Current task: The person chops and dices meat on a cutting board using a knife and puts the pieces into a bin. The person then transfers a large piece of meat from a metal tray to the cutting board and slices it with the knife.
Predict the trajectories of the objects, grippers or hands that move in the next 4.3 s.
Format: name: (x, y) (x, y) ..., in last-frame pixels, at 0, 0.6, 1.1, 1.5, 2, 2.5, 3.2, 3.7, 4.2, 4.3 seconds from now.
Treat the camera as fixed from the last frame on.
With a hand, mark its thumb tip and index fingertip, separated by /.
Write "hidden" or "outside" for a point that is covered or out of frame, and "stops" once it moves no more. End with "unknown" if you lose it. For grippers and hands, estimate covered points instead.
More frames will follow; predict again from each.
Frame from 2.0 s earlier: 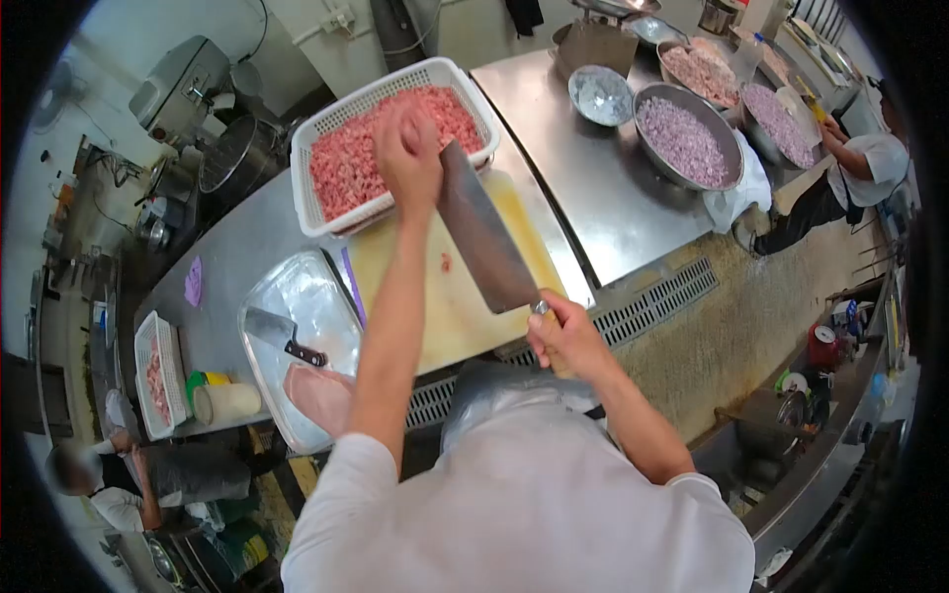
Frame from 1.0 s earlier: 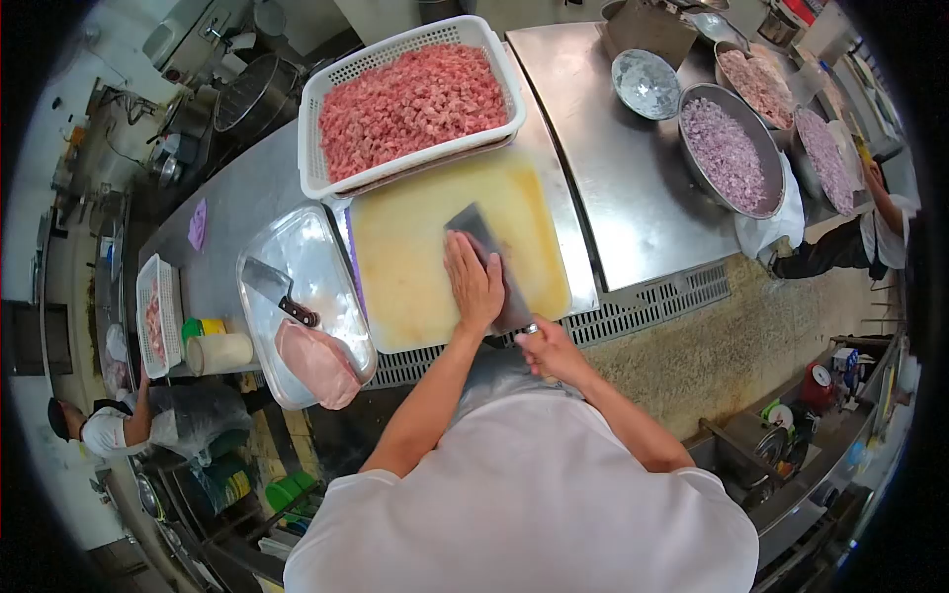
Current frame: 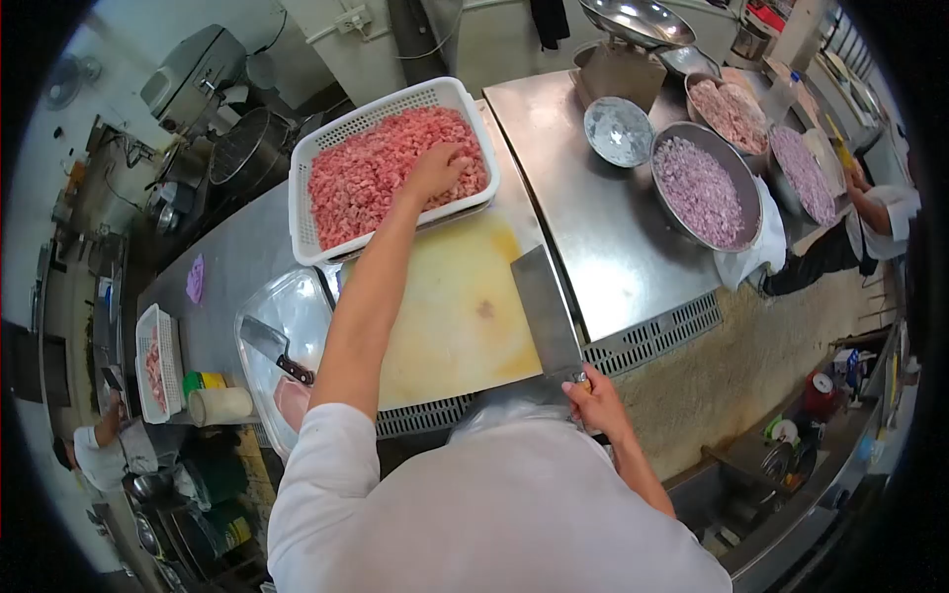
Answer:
large cleaver with light wooden handle: (547, 317) (512, 306) (513, 298) (515, 296) (514, 297) (516, 297) (522, 296) (517, 296) (507, 301) (502, 308)
large piece of pink raw meat: (294, 402) (294, 402) (316, 417) (326, 405) (328, 400) (322, 397) (325, 393) (322, 397) (371, 353) (398, 335)
left hand: (463, 160)/(460, 146) (372, 290)/(358, 280) (292, 418)/(302, 422) (290, 410)/(302, 414) (324, 368)/(283, 391) (315, 372)/(273, 385) (293, 375)/(301, 380) (285, 398)/(295, 389) (333, 368)/(337, 357) (368, 363)/(372, 353)
right hand: (565, 382)/(565, 378) (540, 366)/(542, 353) (541, 356)/(545, 350) (540, 355)/(543, 351) (538, 358)/(541, 353) (540, 358)/(542, 351) (540, 359)/(543, 354) (536, 359)/(541, 356) (527, 365)/(534, 350) (526, 367)/(532, 346)

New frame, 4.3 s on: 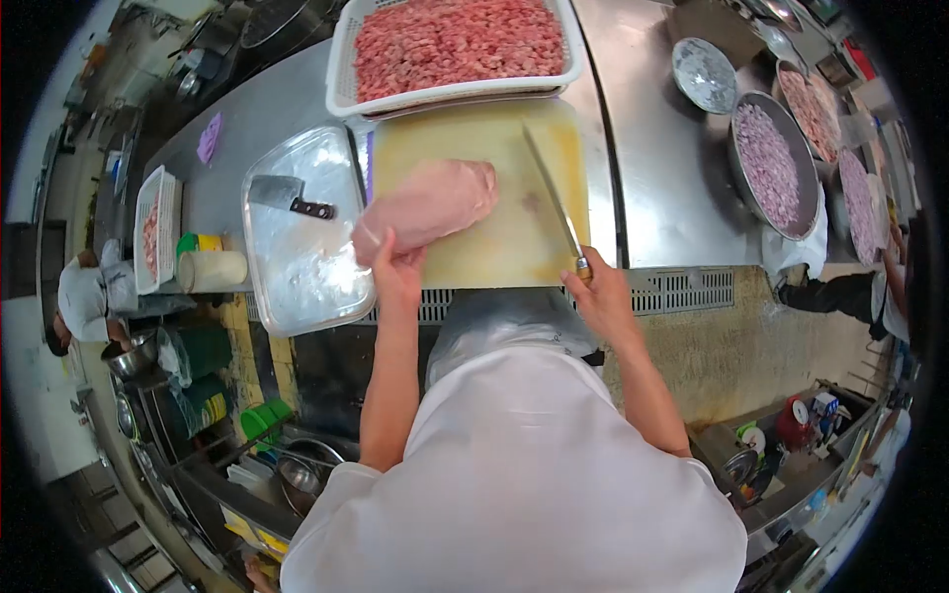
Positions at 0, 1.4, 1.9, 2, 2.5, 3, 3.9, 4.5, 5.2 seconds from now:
large cleaver with light wooden handle: (555, 202) (536, 215) (507, 187) (502, 179) (511, 199) (546, 256) (506, 210) (538, 275) (510, 213)
large piece of pink raw meat: (427, 208) (460, 229) (463, 229) (463, 228) (451, 238) stops
left hand: (387, 232)/(392, 224) (484, 253)/(479, 192) (472, 209)/(471, 183) (471, 209)/(470, 183) (504, 154)/(502, 151) (529, 156)/(528, 157) (505, 153)/(500, 153) (507, 169)/(509, 167) (517, 151)/(508, 156)
right hand: (566, 273)/(575, 253) (561, 289)/(566, 283) (529, 247)/(538, 243) (523, 238)/(533, 235) (524, 251)/(536, 249) (568, 327)/(574, 319) (519, 272)/(532, 270) (561, 354)/(572, 342) (521, 273)/(535, 276)

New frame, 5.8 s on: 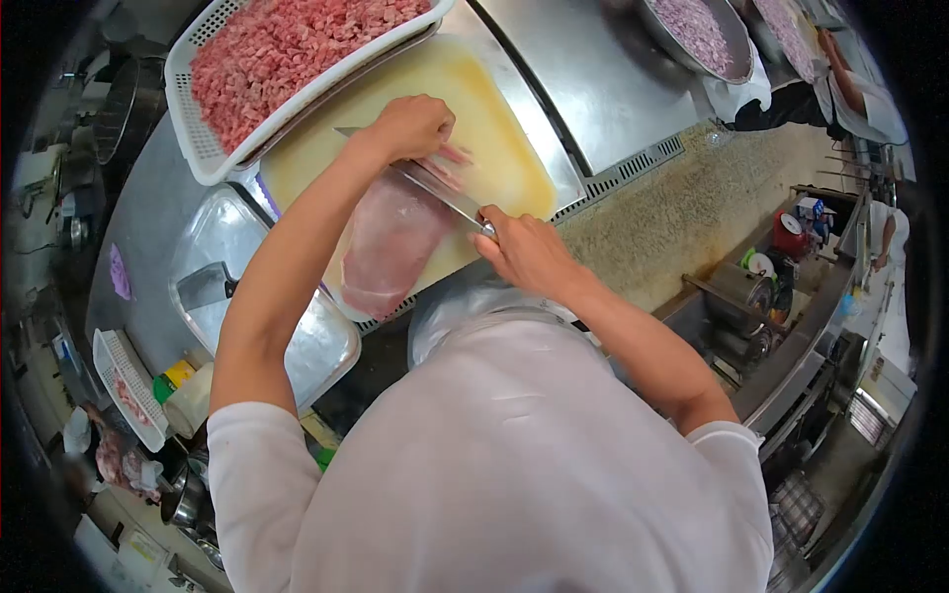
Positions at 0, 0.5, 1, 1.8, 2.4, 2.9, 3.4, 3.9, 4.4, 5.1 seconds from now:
large cleaver with light wooden handle: (426, 181) (485, 224) (484, 222) (420, 190) (474, 230) (414, 195) (446, 222) (411, 201) (451, 237) (404, 197)
left hand: (431, 139)/(437, 135) (428, 155)/(430, 151) (460, 138)/(437, 150) (412, 146)/(417, 141) (445, 134)/(427, 140) (381, 130)/(370, 129) (402, 144)/(390, 145) (376, 138)/(366, 138) (406, 156)/(394, 155) (370, 136)/(359, 138)
right hand: (477, 241)/(491, 229) (543, 294)/(549, 274) (526, 284)/(531, 265) (472, 247)/(481, 231) (523, 293)/(525, 271) (454, 248)/(463, 233) (482, 277)/(491, 254) (453, 259)/(461, 244) (489, 293)/(499, 274) (451, 254)/(455, 231)

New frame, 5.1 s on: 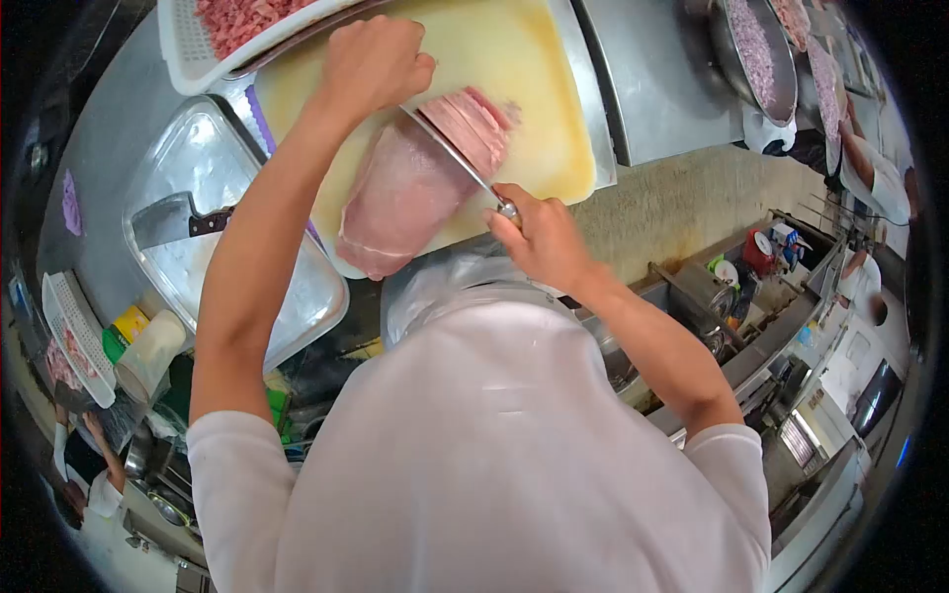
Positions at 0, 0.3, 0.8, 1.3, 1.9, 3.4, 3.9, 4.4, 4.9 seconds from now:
large cleaver with light wooden handle: (443, 144) (482, 197) (432, 154) (474, 198) (432, 152) (426, 162) (465, 197) (521, 227) (483, 227)
left hand: (419, 63)/(400, 63) (460, 96)/(432, 95) (408, 66)/(390, 65) (450, 96)/(420, 94) (411, 63)/(385, 63) (392, 61)/(378, 60) (439, 93)/(420, 92) (509, 128)/(485, 127) (467, 114)/(429, 122)
right hand: (491, 222)/(495, 196) (524, 277)/(531, 253) (479, 224)/(483, 202) (515, 278)/(525, 257) (473, 222)/(482, 207) (458, 229)/(473, 209) (502, 267)/(514, 249) (561, 289)/(565, 287) (525, 308)/(532, 285)

